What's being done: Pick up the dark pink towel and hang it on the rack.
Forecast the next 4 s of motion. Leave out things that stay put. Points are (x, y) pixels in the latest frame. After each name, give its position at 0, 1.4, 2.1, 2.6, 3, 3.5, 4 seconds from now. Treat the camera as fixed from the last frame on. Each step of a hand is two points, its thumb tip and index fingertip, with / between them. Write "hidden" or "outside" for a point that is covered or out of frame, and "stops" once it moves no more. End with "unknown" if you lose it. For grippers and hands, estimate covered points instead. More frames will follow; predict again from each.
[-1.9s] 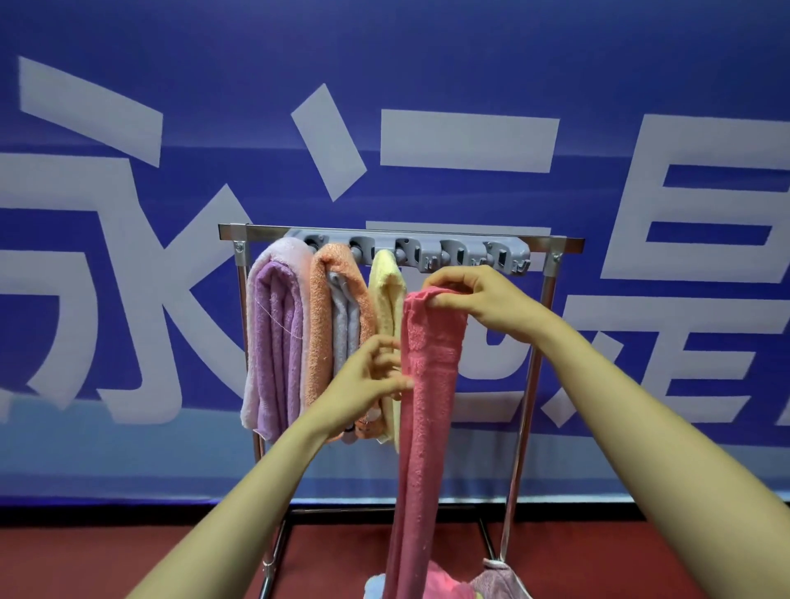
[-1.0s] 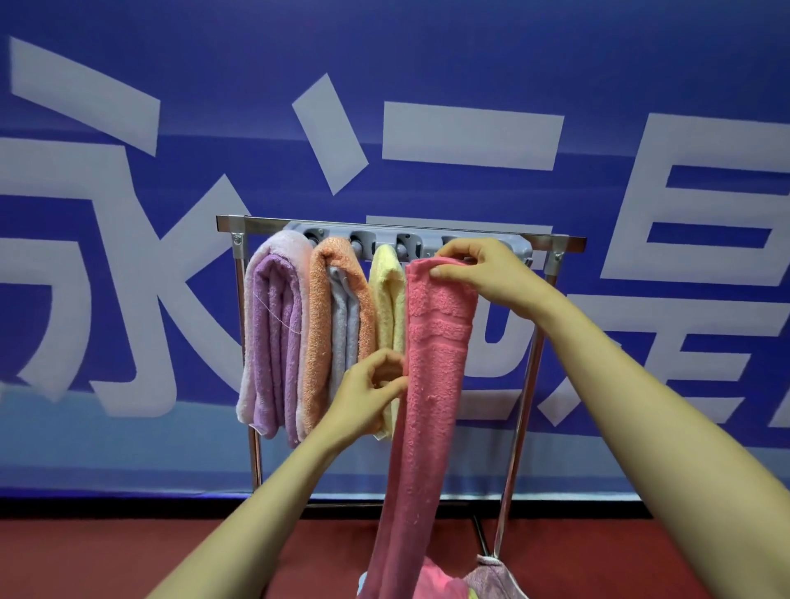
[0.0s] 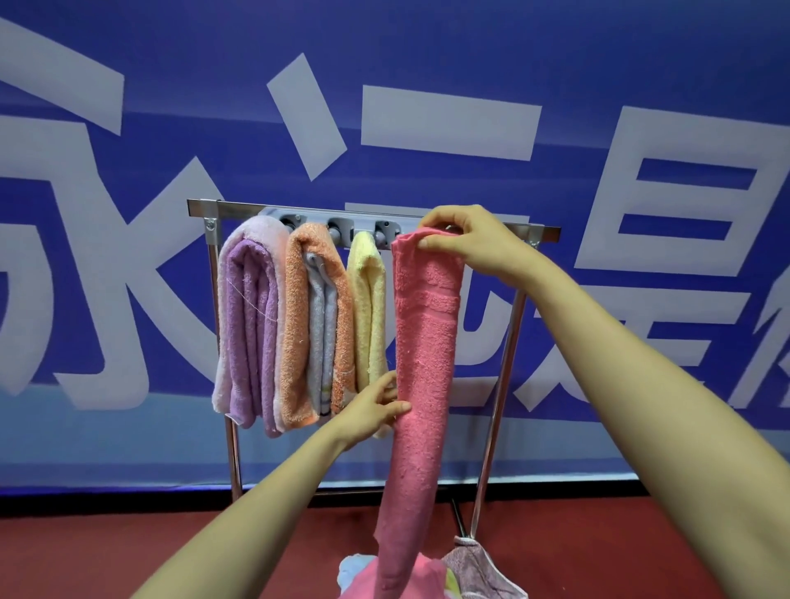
dark pink towel: (421, 405) (386, 392) (418, 398) (401, 388) (416, 395) (398, 385) (409, 401)
left hand: (409, 406)/(416, 375) (394, 324)/(406, 286) (409, 337)/(406, 293) (401, 303)/(397, 287) (392, 330)/(404, 286) (391, 317)/(403, 273) (390, 334)/(401, 300)
right hand: (419, 236)/(414, 236) (428, 310)/(420, 313) (440, 296)/(445, 296) (448, 312)/(452, 293) (440, 317)/(434, 296) (428, 332)/(441, 279) (434, 326)/(432, 297)

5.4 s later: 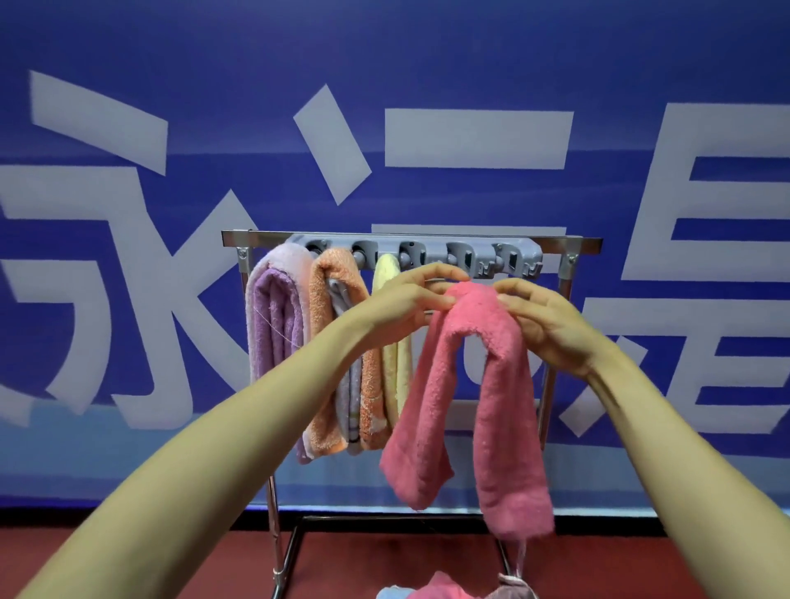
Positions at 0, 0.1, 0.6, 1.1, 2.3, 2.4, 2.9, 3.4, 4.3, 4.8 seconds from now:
dark pink towel: (469, 371) (473, 360) (420, 369) (393, 331) (375, 347) (374, 348) (386, 345) (397, 339) (387, 348) (403, 344)
left hand: (453, 309)/(469, 282) (466, 301)/(483, 271) (423, 286)/(431, 271) (375, 256)/(395, 241) (369, 249)/(375, 246) (369, 248)/(372, 243) (383, 296)/(367, 278) (392, 332)/(383, 308) (382, 317)/(368, 295) (343, 316)/(333, 285)
right hand: (494, 301)/(481, 294) (508, 278)/(497, 269) (458, 278)/(449, 273) (407, 241)/(403, 240) (382, 273)/(382, 257) (382, 270)/(381, 256) (391, 261)/(384, 257) (380, 289)/(381, 262) (390, 298)/(416, 254) (404, 290)/(428, 248)

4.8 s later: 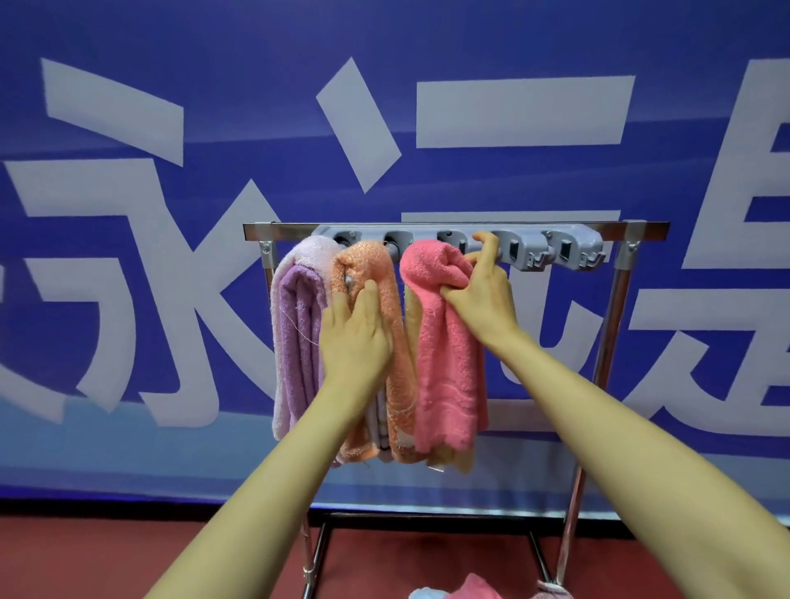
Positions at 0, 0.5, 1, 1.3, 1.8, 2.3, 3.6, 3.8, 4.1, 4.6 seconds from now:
dark pink towel: (444, 346) (443, 347) (444, 339) (439, 341) (439, 339) (421, 355) (440, 341) (441, 340) (423, 342) (432, 332)
left hand: (378, 316)/(366, 281) (412, 361)/(426, 331) (446, 315)/(425, 307) (430, 322)/(408, 298) (433, 312)/(394, 287) (406, 259)/(403, 237) (464, 382)/(451, 342) (451, 386)/(437, 346) (419, 430)/(404, 380) (436, 442)/(438, 429)
right hand: (445, 286)/(472, 237) (440, 288)/(469, 243) (435, 292)/(463, 242) (424, 291)/(455, 249) (438, 299)/(460, 249) (447, 279)/(462, 236) (480, 341)/(501, 297) (481, 341)/(500, 296) (443, 357)/(467, 319) (462, 390)/(488, 360)

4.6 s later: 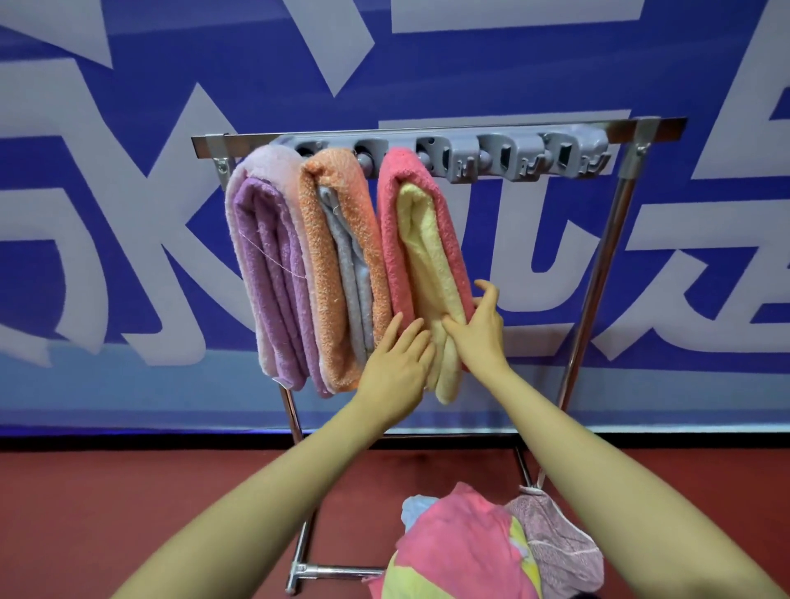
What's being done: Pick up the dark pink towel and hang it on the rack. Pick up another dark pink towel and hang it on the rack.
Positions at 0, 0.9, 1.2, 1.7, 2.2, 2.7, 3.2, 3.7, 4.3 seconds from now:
dark pink towel: (417, 259) (404, 342) stops
dark pink towel: (462, 543) (462, 543) (462, 543) (462, 543) (460, 535) (442, 505) (426, 513) stops
left hand: (417, 368)/(420, 355) (373, 396)/(391, 368) (387, 460)/(398, 442) (424, 548)/(433, 523) (441, 571)/(436, 563) (420, 488)/(417, 493) (419, 477)/(422, 479) (430, 518)/(424, 480) (438, 487)/(434, 484)
right hand: (446, 316)/(474, 284) (449, 372)/(448, 323) (498, 455)/(483, 411) (503, 548)/(488, 524) (493, 571)/(486, 561) (465, 484)/(466, 479) (441, 509)/(444, 503) (452, 493)/(437, 489) (432, 480)/(436, 479)

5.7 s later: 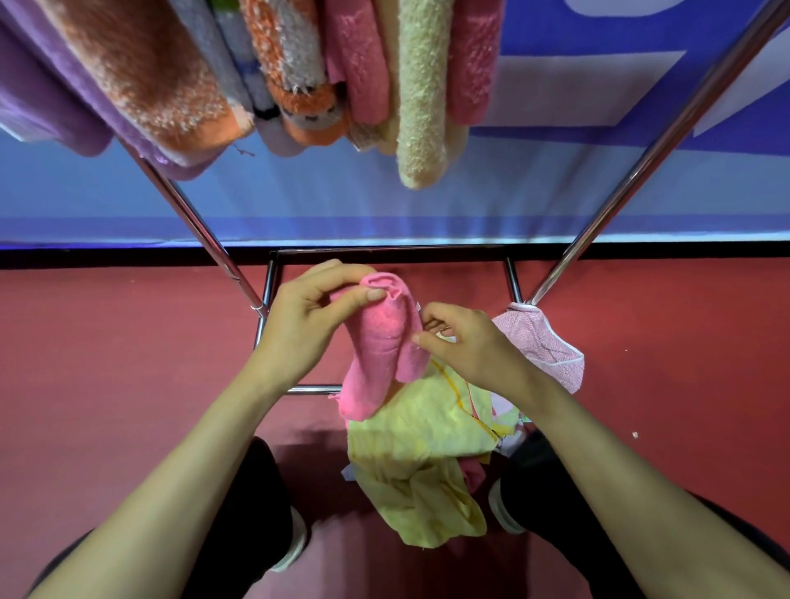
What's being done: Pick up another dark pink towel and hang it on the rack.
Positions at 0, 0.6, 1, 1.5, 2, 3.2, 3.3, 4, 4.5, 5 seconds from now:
dark pink towel: (380, 340) (398, 326) (390, 333) (386, 349) (381, 346) (376, 328) (379, 328) (389, 341) (414, 360) hidden
left hand: (379, 292)/(388, 279) (355, 285)/(353, 275) (369, 316)/(370, 308) (401, 331)/(393, 290) (378, 314)/(376, 288) (323, 287)/(334, 270) (326, 290)/(337, 275) (328, 307)/(344, 304) (305, 294)/(264, 293) unknown
right hand: (414, 338)/(421, 341) (486, 302)/(493, 293) (447, 310)/(432, 299) (408, 320)/(417, 317) (403, 325)/(414, 321) (450, 326)/(451, 323) (454, 321)/(465, 315) (458, 292)/(463, 292) (548, 269)/(540, 258) unknown

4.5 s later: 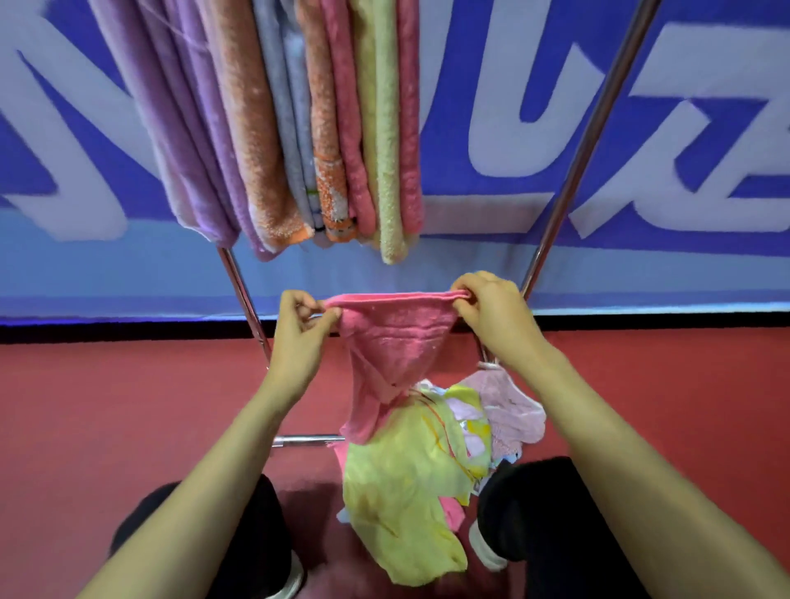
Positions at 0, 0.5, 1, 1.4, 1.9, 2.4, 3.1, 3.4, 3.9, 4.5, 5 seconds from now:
dark pink towel: (389, 348) (418, 310) (393, 224) (369, 200) (426, 182) (426, 183) (424, 194) (426, 215) (452, 190) (401, 245) (408, 215)
left hand: (331, 313)/(314, 307) (264, 103)/(311, 78) outside outside outside outside outside (421, 89)/(394, 31) (446, 188)/(413, 165) (409, 73)/(418, 22) (401, 50)/outside
right hand: (456, 299)/(453, 295) (556, 30)/(538, 42) outside outside outside outside outside outside outside (470, 115)/(471, 160) (457, 57)/(474, 22)

